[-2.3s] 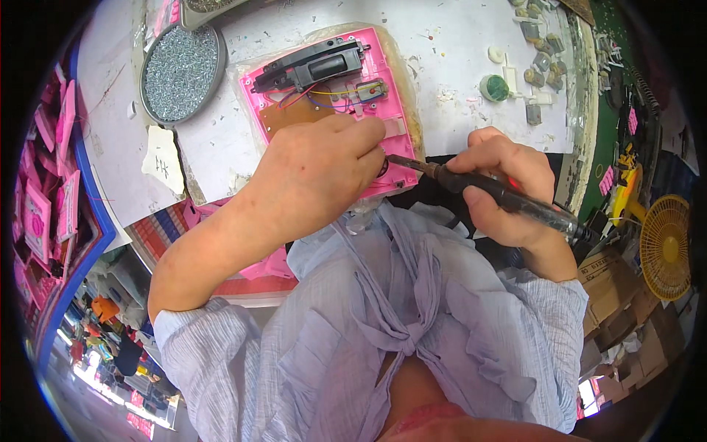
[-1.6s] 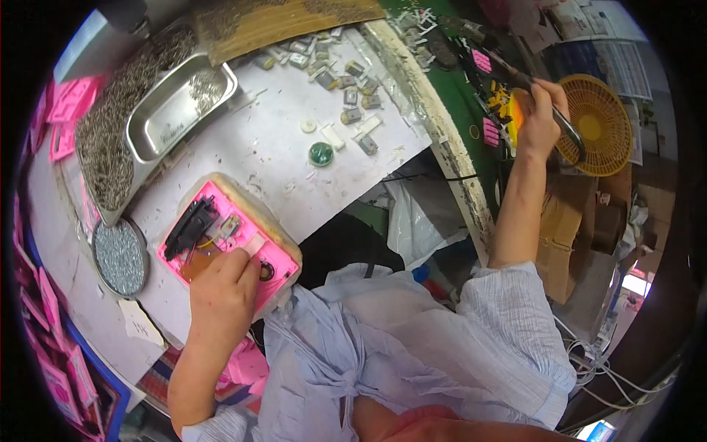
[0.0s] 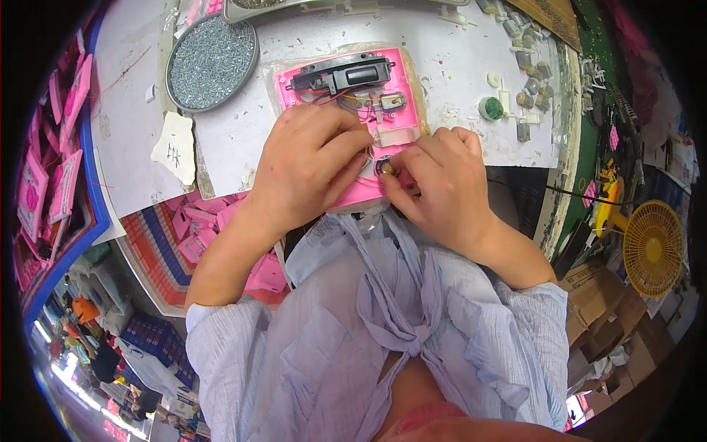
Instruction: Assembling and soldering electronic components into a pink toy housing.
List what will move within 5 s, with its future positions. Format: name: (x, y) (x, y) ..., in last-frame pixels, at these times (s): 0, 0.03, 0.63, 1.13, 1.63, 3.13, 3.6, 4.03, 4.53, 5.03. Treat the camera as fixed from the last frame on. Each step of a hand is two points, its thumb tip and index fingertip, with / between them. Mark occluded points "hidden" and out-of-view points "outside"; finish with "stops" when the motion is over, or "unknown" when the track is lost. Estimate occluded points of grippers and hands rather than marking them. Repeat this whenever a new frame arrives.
pink plastic back cover: hidden hidden hidden hidden hidden hidden (546, 95) (297, 29) (375, 14) (369, 120)
left hand: (355, 156)/(368, 138) (355, 155)/(369, 138) (349, 177)/(367, 161) (348, 138)/(357, 117) (357, 120)/(364, 102) (332, 104)/(322, 88) (305, 82)/(292, 25) (181, 44)/outside (295, 25)/outside (329, 137)/(310, 83)
right hand: (394, 176)/(405, 170) (395, 176)/(406, 170) (397, 178)/(400, 168) (396, 103)/(418, 101) (395, 112)/(402, 106) unknown

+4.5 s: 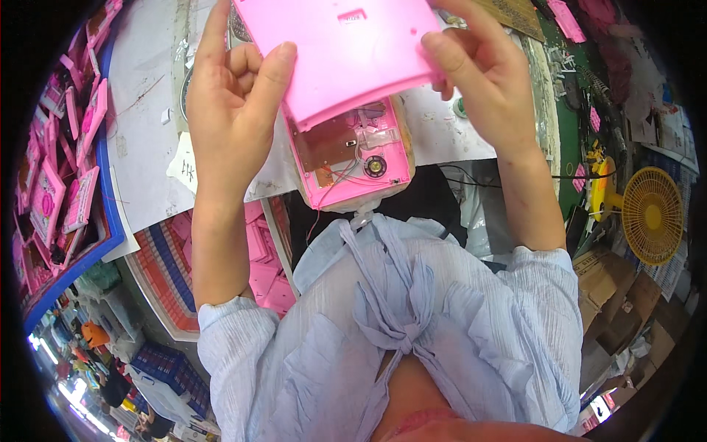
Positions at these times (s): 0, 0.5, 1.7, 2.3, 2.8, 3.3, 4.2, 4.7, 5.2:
pink plastic back cover: (345, 39) (354, 128) (471, 92) (349, 122) (345, 130) stops
left hand: (285, 52)/(236, 7) (322, 145)/(302, 101) (348, 177)/(351, 169) (330, 159)/(282, 110) (320, 165)/(289, 114) (319, 181)/(294, 144) (220, 102)/(215, 101) (220, 110)/(218, 112) (297, 118)/(288, 113)
right hand: (424, 53)/(421, 9) (400, 160)/(404, 109) (533, 111)/(517, 83) (408, 152)/(420, 101) (399, 166)/(400, 117) (396, 165)/(376, 122) (402, 162)/(386, 127) (229, 75)/(235, 71) (310, 45)/(312, 43)

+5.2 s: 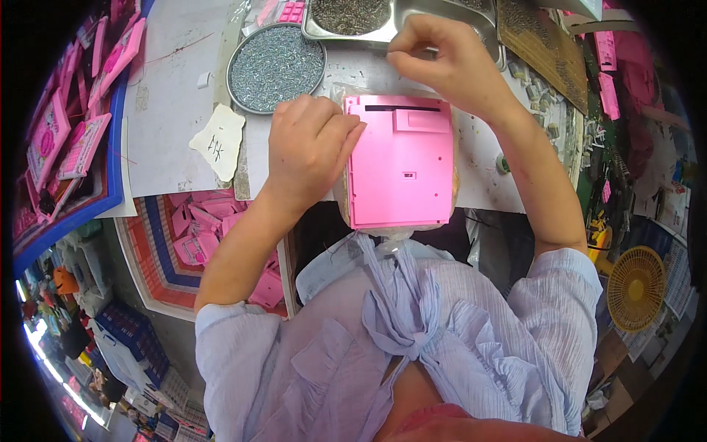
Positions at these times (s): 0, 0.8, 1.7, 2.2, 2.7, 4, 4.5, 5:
left hand: (358, 130)/(354, 123) (271, 73)/(262, 64) (293, 75)/(288, 76) (424, 199)/(432, 193) (433, 231)/(428, 227) (360, 199)/(348, 200) (356, 196)/(361, 188) (403, 198)/(411, 184)
right hand: (398, 61)/(399, 59) (444, 99)/(440, 90) (320, 20)/(318, 11) (466, 164)/(474, 157) (438, 229)/(449, 213) (442, 178)/(440, 155) (453, 190)/(454, 158) unknown

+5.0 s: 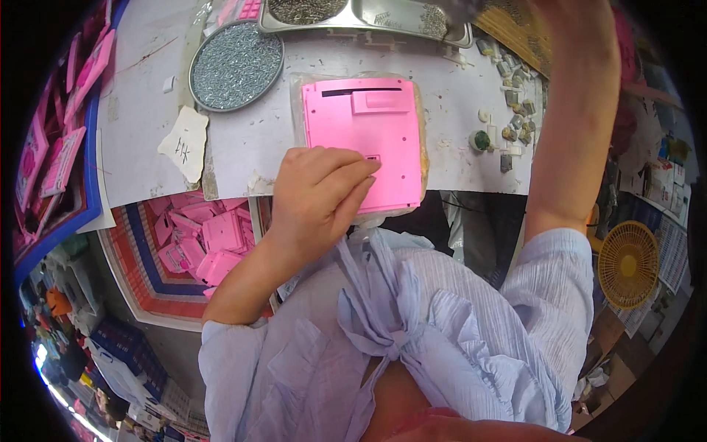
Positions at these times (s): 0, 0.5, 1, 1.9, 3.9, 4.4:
dark grey electric screwdriver: hidden (552, 155) (538, 108) (547, 274) (572, 206) outside
left hand: (366, 182)/(372, 166) (369, 176)/(370, 167) (240, 77)/(231, 70) (365, 189)/(362, 182) (384, 200)/(386, 189) (230, 79)/(223, 67)

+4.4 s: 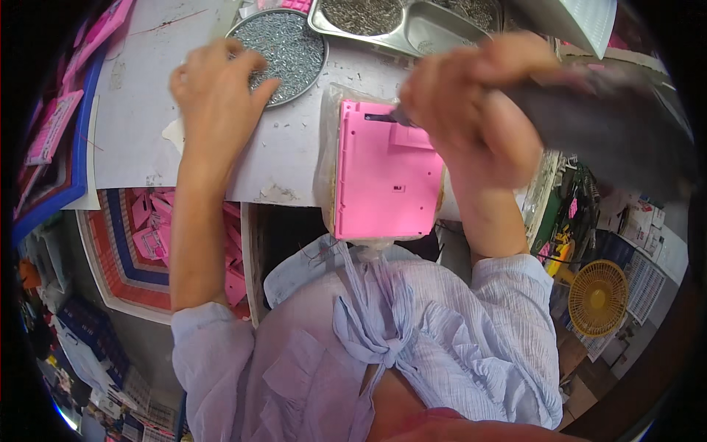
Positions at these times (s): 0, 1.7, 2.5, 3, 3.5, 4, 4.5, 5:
dark grey electric screwdriver: (563, 122) (499, 247) (517, 286) (495, 327) (476, 322) (534, 297) (581, 211) (577, 265)
left hand: (267, 70)/(263, 53) (301, 111)/(291, 99) (275, 51)/(264, 56) (344, 220)/(349, 214) (340, 218)/(365, 195) (341, 213)/(369, 191) (386, 192)/(412, 171) (401, 168)/(411, 139)
right hand: (501, 110)/(479, 60) (425, 266)/(414, 198) (478, 310)/(459, 239) (457, 355)/(451, 290) (382, 325)/(390, 282) (478, 311)/(481, 262) (530, 183)/(528, 153) (524, 243)/(528, 212)

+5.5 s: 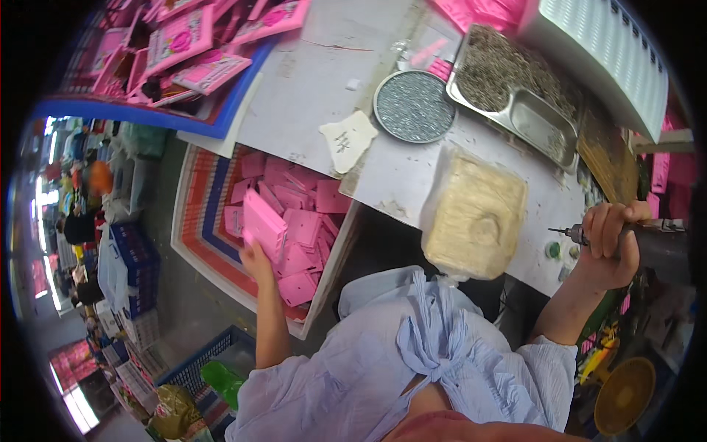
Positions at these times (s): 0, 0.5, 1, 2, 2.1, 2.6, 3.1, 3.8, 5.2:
dark grey electric screwdriver: (646, 243) (644, 234) (649, 239) hidden hidden hidden hidden hidden (613, 58)
pink toy housing with circuit board and loose wires: hidden hidden outside (471, 216) stops
left hand: (253, 241)/(254, 246) (257, 59)/(240, 44) (165, 6)/(168, 4) (434, 267)/(454, 215) (432, 267)/(452, 217) (477, 243)/(495, 207) (477, 243)/(498, 212) (414, 285)/(409, 280) (422, 260)/(432, 253)
right hand: (629, 242)/(629, 208) (619, 219)/(618, 193) (631, 224)/(635, 184) (500, 221)/(520, 195) (498, 218)/(519, 196) (510, 240)/(512, 235) (497, 270)/(504, 266) (437, 268)/(442, 249) unknown

